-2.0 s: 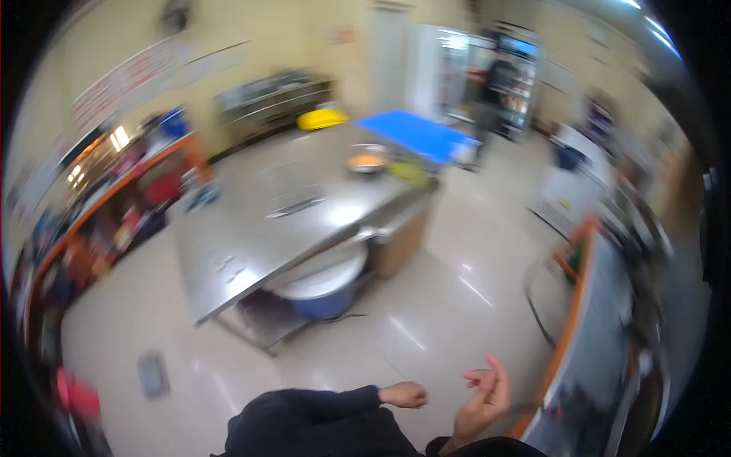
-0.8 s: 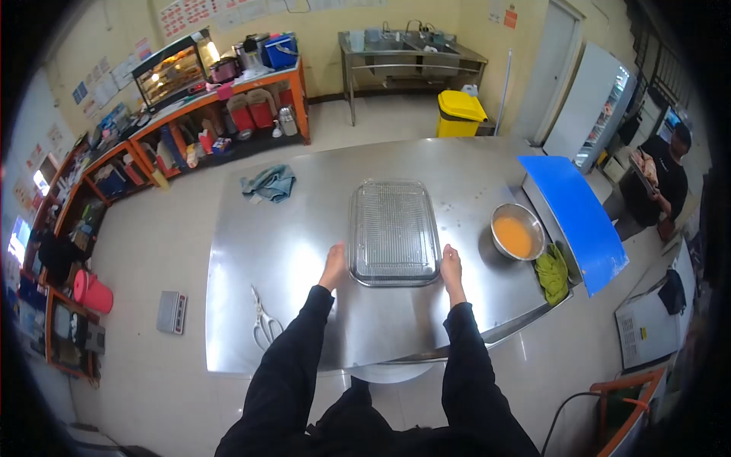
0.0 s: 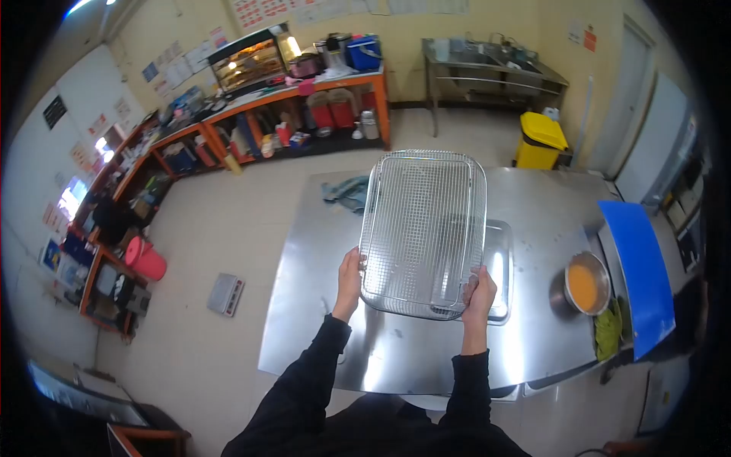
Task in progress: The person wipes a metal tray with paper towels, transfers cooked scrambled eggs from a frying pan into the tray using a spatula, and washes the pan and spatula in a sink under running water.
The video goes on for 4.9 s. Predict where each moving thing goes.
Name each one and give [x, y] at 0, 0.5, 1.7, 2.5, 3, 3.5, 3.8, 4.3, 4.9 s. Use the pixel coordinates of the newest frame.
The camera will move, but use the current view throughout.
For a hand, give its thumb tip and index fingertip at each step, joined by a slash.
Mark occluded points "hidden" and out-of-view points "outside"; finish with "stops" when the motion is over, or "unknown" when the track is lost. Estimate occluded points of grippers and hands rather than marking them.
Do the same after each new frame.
wire mesh basket: [423, 234] [175, 250] [177, 169] [256, 105] [276, 155] [287, 155] [267, 118] [250, 118] [267, 140]
left hand: [353, 253]/[359, 248] [206, 226]/[197, 211] [218, 161]/[232, 157] [260, 124]/[275, 119] [312, 146]/[315, 161] [339, 140]/[340, 156] [325, 114]/[328, 125] [280, 128]/[302, 135] [322, 145]/[330, 150]
right hand: [483, 266]/[471, 273] [264, 254]/[265, 260] [228, 182]/[233, 186] [276, 132]/[283, 136] [287, 224]/[293, 220] [292, 221]/[295, 223] [269, 167]/[276, 176] [274, 188]/[292, 191] [269, 210]/[288, 226]

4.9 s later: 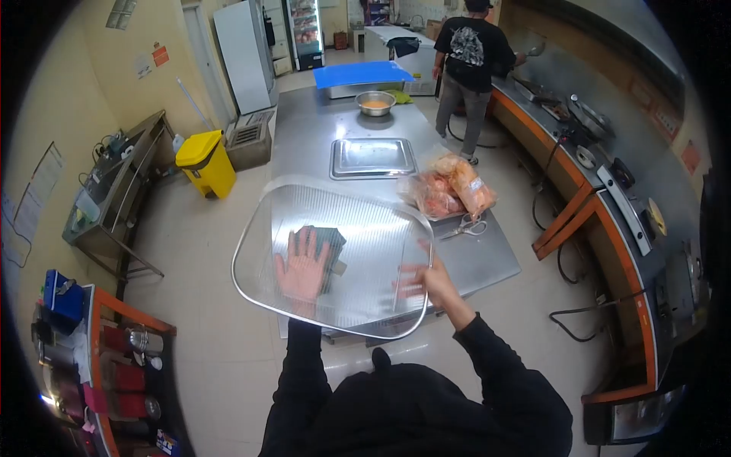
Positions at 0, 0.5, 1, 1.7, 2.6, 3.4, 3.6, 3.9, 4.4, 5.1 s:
wire mesh basket: [333, 258] [336, 240] [333, 217] [340, 249] [363, 246] [349, 255] [344, 247] [276, 222] [252, 237] [343, 288]
left hand: [274, 259]/[293, 235] [287, 256]/[302, 234] [283, 260]/[297, 238] [268, 260]/[284, 233] [237, 247]/[272, 232] [246, 243]/[285, 237] [239, 255]/[275, 244] [214, 268]/[211, 258] [197, 324]/[189, 311] [248, 346]/[237, 335]
right hand: [416, 272]/[422, 242] [416, 267]/[412, 248] [415, 254]/[409, 237] [419, 259]/[416, 238] [440, 229]/[436, 197] [418, 224]/[414, 202] [417, 215]/[414, 196] [438, 188]/[433, 171] [423, 174]/[398, 154] [425, 194]/[403, 176]

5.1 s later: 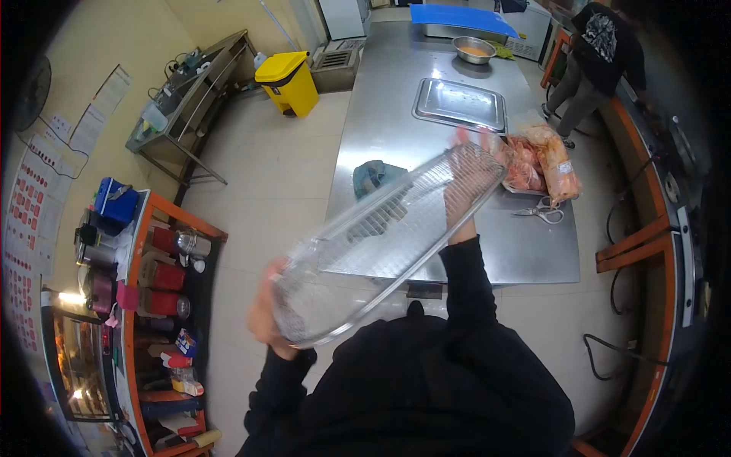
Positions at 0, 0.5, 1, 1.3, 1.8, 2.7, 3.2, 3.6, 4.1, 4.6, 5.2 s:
wire mesh basket: [386, 242] [383, 236] [350, 216] [381, 232] [225, 244] [213, 297] [227, 312] [223, 256] [239, 265] [182, 233] [238, 187]
blue-green cloth: [378, 194] [378, 194] [378, 194] [378, 194] [403, 182] [340, 235] [388, 165] [378, 235] [403, 217] stops
left hand: [263, 281]/[254, 268] [257, 283]/[245, 264] [237, 270]/[230, 256] [253, 279]/[243, 266] [184, 321]/[178, 313] [184, 360]/[174, 354] [195, 369]/[186, 364] [190, 325]/[180, 317] [196, 343]/[188, 341] [144, 283]/[144, 283] [164, 235]/[164, 231]
right hand: [510, 161]/[489, 132] [496, 149]/[474, 121] [489, 152]/[470, 127] [470, 151]/[450, 129] [391, 183]/[393, 162] [336, 244]/[328, 221] [372, 167]/[372, 147] [365, 241]/[354, 219] [312, 154]/[305, 146] [281, 143]/[280, 137] [328, 122]/[327, 114]

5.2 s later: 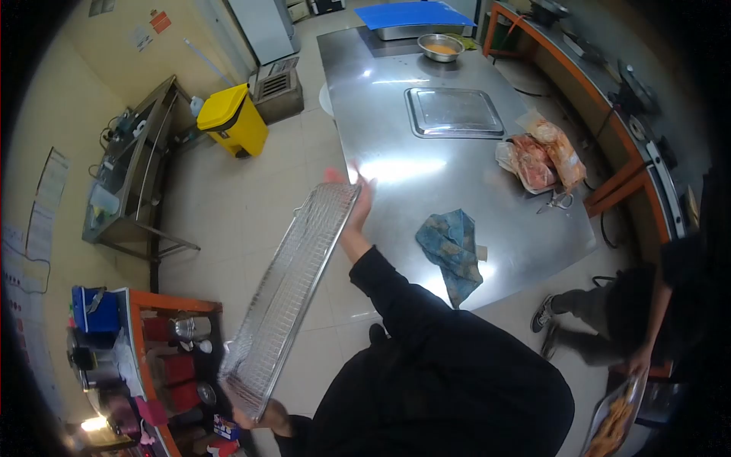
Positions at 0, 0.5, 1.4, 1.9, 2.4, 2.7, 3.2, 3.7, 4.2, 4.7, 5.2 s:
wire mesh basket: [291, 297] [277, 270] [299, 206] [449, 236] [530, 255] [537, 258] [527, 247] [514, 236] [437, 127] [413, 228] [548, 229]
rectangular metal tray: [453, 113] [453, 113] [453, 113] [453, 113] [453, 113] [456, 115] [389, 172] [307, 182] [238, 257] [217, 252] [334, 196]
left hand: [216, 389]/[210, 382] [228, 333]/[230, 324] [225, 276]/[234, 254] [352, 224]/[369, 221] [421, 146]/[421, 145] [428, 139]/[426, 136] [334, 195]/[338, 201] [240, 220]/[248, 216] [196, 271]/[202, 277] [180, 283]/[189, 287] [297, 243]/[284, 256]
right hand: [368, 177]/[354, 163] [354, 219]/[338, 215] [423, 236]/[402, 197] [527, 254]/[533, 240] [559, 318]/[548, 314] [567, 317]/[557, 315] [567, 303]/[557, 301] [553, 304]/[548, 297] [561, 200]/[573, 176] [544, 223]/[537, 194] [559, 312]/[569, 304]

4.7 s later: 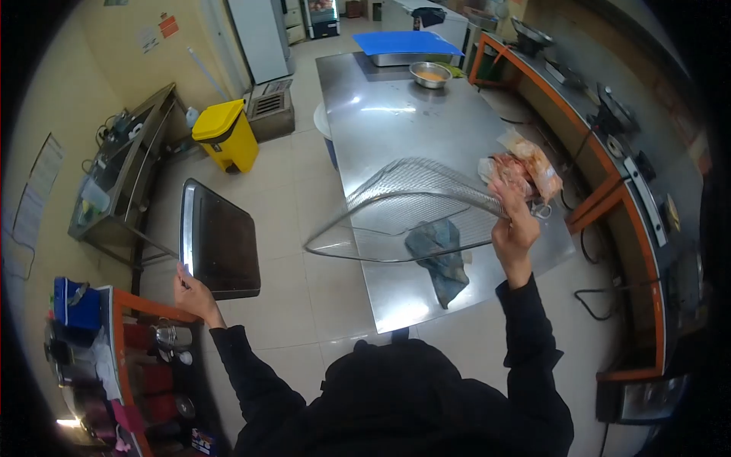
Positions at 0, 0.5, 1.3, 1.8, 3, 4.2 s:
wire mesh basket: [411, 211] [527, 230] [520, 247] [495, 229] hidden hidden
rectangular metal tray: [219, 240] [339, 193] [411, 242] [405, 244] [307, 445] outside
left hand: [181, 265]/[188, 272] [305, 225]/[291, 239] [393, 304]/[380, 298] [366, 269]/[357, 261] outside unknown
right hand: [522, 205]/[513, 177] [544, 304]/[553, 297] [546, 313]/[545, 307] [542, 290]/[535, 288] [340, 375]/[336, 361] unknown

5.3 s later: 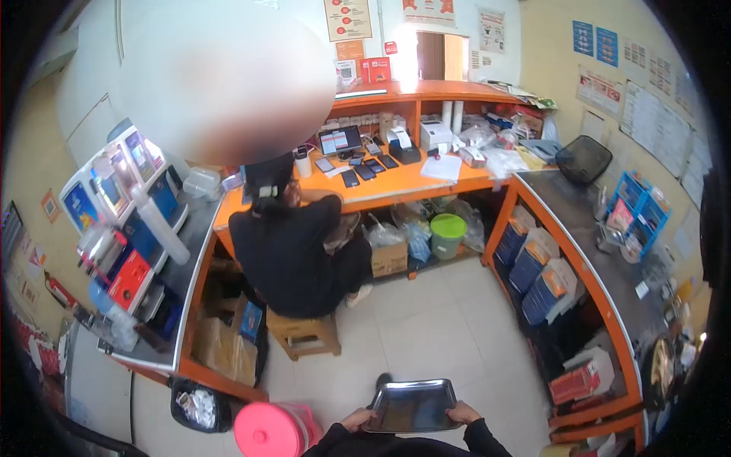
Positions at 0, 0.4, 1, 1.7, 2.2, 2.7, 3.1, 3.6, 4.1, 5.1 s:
rectangular metal tray: [412, 406] [405, 303] [409, 265] [412, 230] [416, 254] [415, 278] [425, 327] [439, 389] outside hidden
white paper towels: hidden [327, 82] [327, 82] [327, 81] [342, 80] [393, 117] [453, 239] [460, 386] outside hidden
left hand: [377, 414]/[377, 419] [380, 322]/[382, 319] [369, 236]/[366, 240] [380, 231]/[377, 236] [392, 245]/[389, 250] [431, 288]/[428, 292] [456, 324]/[450, 339] [477, 368]/[478, 388] outside unknown
right hand: [445, 410]/[453, 411] [421, 236]/[426, 227] [332, 86]/[330, 86] [328, 76]/[327, 74] [356, 62]/[356, 62] [384, 111]/[379, 112] [431, 258]/[429, 270] [459, 370]/[466, 375] outside unknown

